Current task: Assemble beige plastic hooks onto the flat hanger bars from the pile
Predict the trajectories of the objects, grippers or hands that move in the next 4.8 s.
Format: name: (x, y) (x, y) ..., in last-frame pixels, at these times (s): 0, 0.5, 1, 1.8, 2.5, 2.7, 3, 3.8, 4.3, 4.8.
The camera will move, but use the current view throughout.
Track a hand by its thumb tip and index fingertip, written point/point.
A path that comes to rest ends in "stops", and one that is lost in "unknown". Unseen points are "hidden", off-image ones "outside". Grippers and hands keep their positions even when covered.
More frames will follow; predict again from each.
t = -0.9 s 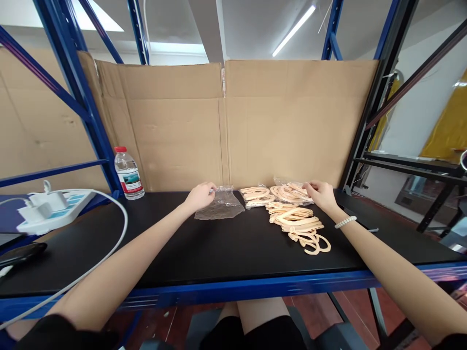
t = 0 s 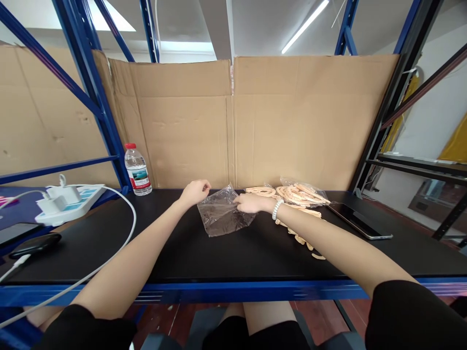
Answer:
empty clear plastic bag: (226, 212) (220, 219) (224, 218) (232, 199) (222, 199) stops
left hand: (210, 191)/(213, 192) (226, 204)/(233, 202) (219, 197)/(226, 192) (230, 200)/(226, 195) (266, 238)/(266, 237) (264, 236)/(266, 237) (264, 236)/(266, 237) (264, 236)/(267, 237) (264, 236)/(267, 237) (264, 232)/(273, 224)
right hand: (240, 206)/(235, 208) (233, 225)/(230, 221) (253, 217)/(237, 217) (299, 191)/(291, 194) (298, 200)/(295, 202) (299, 202)/(296, 203) (297, 202)/(294, 204) (300, 215)/(295, 212) (299, 212)/(295, 210) (295, 209)/(293, 208)

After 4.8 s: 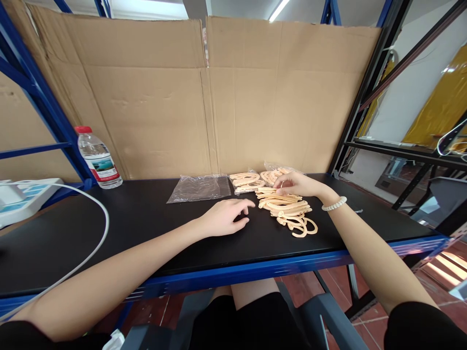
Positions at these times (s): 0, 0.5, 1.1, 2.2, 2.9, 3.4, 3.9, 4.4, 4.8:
beige plastic hanger bar: (273, 194) (253, 202) (244, 204) (236, 197) (230, 201) (225, 209) (226, 212) stops
beige plastic hanger hook: hidden hidden hidden (267, 183) (256, 199) (258, 212) (257, 219) (254, 219) (253, 221)
left hand: (246, 218)/(255, 210) (254, 202)/(253, 199) (241, 201)/(239, 202) (233, 192)/(231, 195) (244, 205)/(236, 202) (243, 215)/(234, 214) (242, 210)/(235, 213) (243, 211)/(229, 215) (243, 213)/(229, 217)
right hand: (276, 193)/(275, 192) (256, 205)/(254, 203) (271, 190)/(272, 191) (271, 183)/(272, 189) (260, 197)/(255, 205) (260, 213)/(253, 216) (257, 221)/(250, 221) (257, 221)/(249, 224) (258, 219)/(252, 227)

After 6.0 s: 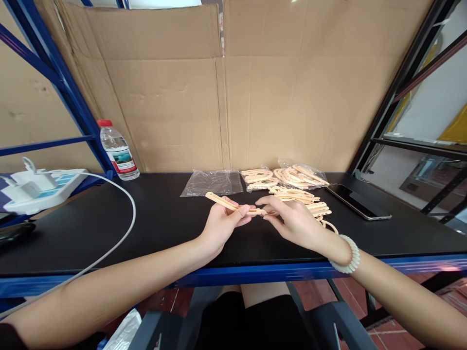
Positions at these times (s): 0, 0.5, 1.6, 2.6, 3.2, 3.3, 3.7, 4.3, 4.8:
beige plastic hanger bar: (234, 206) (227, 201) (243, 207) (240, 208) (265, 201) (276, 192) (305, 166) (304, 169) (308, 167)
beige plastic hanger hook: (263, 211) (272, 198) (262, 219) (299, 208) (328, 202) (337, 187) (359, 168) stops
left hand: (251, 205)/(241, 207) (241, 194)/(236, 203) (263, 211)/(254, 210) (257, 209)/(244, 211) (257, 200)/(250, 204) (266, 195)/(258, 198) (273, 186)/(271, 183) (287, 192)/(287, 191) (290, 193)/(289, 193)
right hand: (269, 215)/(255, 205) (283, 200)/(280, 195) (258, 200)/(251, 200) (271, 215)/(264, 204) (289, 194)/(288, 192) (291, 188)/(287, 186) (305, 162)/(301, 164) (304, 167)/(301, 169) (307, 165)/(305, 167)

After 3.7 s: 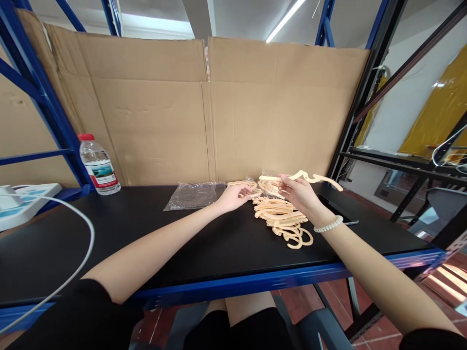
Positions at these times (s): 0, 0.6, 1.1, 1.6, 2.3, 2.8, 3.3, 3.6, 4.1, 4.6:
beige plastic hanger bar: (282, 179) (283, 181) (286, 180) (283, 174) (267, 188) (265, 189) (258, 209) (244, 224) (250, 214) (228, 220)
beige plastic hanger hook: (325, 180) (325, 182) (328, 182) (326, 178) (297, 188) (297, 191) (300, 204) hidden hidden hidden
beige plastic hanger hook: hidden hidden (271, 197) (244, 179) (219, 190) (218, 189) (189, 208) (190, 217) (189, 229) (178, 232)
left hand: (256, 198)/(254, 194) (270, 202)/(270, 201) (273, 203)/(272, 203) (249, 177)/(248, 170) (226, 193)/(221, 198) (222, 188)/(221, 196) (217, 215)/(209, 214) (216, 221)/(210, 224) (221, 231)/(206, 240) (216, 228)/(191, 242)
right hand: (282, 176)/(279, 177) (282, 180)/(280, 181) (284, 178)/(284, 179) (283, 170)/(279, 172) (254, 192)/(255, 194) (254, 191)/(248, 193) (255, 210)/(252, 210) (243, 219)/(241, 228) (245, 211)/(245, 216) (231, 236)/(234, 246)

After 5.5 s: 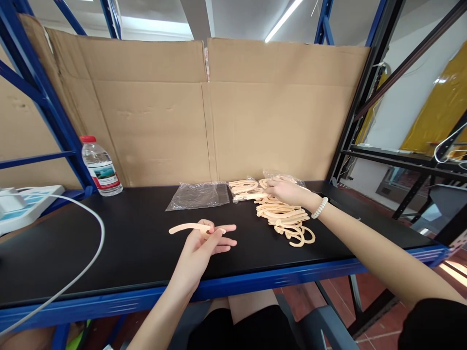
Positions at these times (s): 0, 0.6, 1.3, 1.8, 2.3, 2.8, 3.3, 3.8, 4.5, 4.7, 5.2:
beige plastic hanger hook: (199, 227) (205, 226) (202, 224) (197, 227) (200, 231) (201, 233) (202, 235) stops
beige plastic hanger bar: hidden (277, 207) (272, 212) (243, 234) stops
left hand: (225, 226)/(216, 236) (231, 229)/(223, 235) (224, 226)/(219, 232) (221, 230)/(214, 235) (222, 234)/(222, 237) (223, 236)/(221, 239) (225, 237)/(226, 239) (225, 238)/(226, 241) (225, 239)/(227, 244) (226, 238)/(226, 243) (223, 238)/(224, 241)
right hand: (270, 194)/(267, 196) (274, 201)/(270, 205) (271, 210)/(276, 214) (239, 236)/(237, 239) (238, 242)/(231, 240) (238, 241)/(231, 242) (236, 243)/(231, 239) (238, 242)/(233, 241) (235, 241)/(232, 242) (237, 242)/(233, 243) (240, 239)/(234, 240)

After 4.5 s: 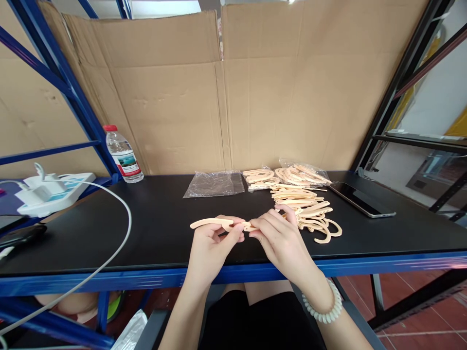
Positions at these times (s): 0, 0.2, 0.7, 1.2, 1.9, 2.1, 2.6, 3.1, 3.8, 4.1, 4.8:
beige plastic hanger hook: (220, 223) (221, 222) (218, 222) (221, 222) (218, 221) (216, 221) (204, 217) (215, 215) (230, 197) (228, 197) (227, 194)
beige plastic hanger bar: (261, 225) (261, 225) (263, 224) (262, 225) (262, 223) (263, 224) (265, 220) (273, 209) (271, 193) (269, 188) (273, 193)
left hand: (243, 225)/(245, 231) (243, 225)/(244, 230) (241, 224)/(242, 227) (244, 226)/(245, 228) (241, 224)/(242, 228) (240, 222)/(240, 225) (226, 215)/(227, 216) (236, 215)/(237, 221) (248, 204)/(253, 205) (246, 202)/(253, 201) (243, 197)/(246, 198)
right hand: (253, 228)/(250, 229) (254, 229)/(250, 230) (258, 226)/(252, 227) (260, 225)/(251, 227) (257, 227)/(250, 227) (255, 230)/(247, 224) (270, 221)/(253, 216) (279, 212)/(275, 212) (275, 198)/(272, 192) (275, 190)/(273, 186) (262, 194)/(260, 195)

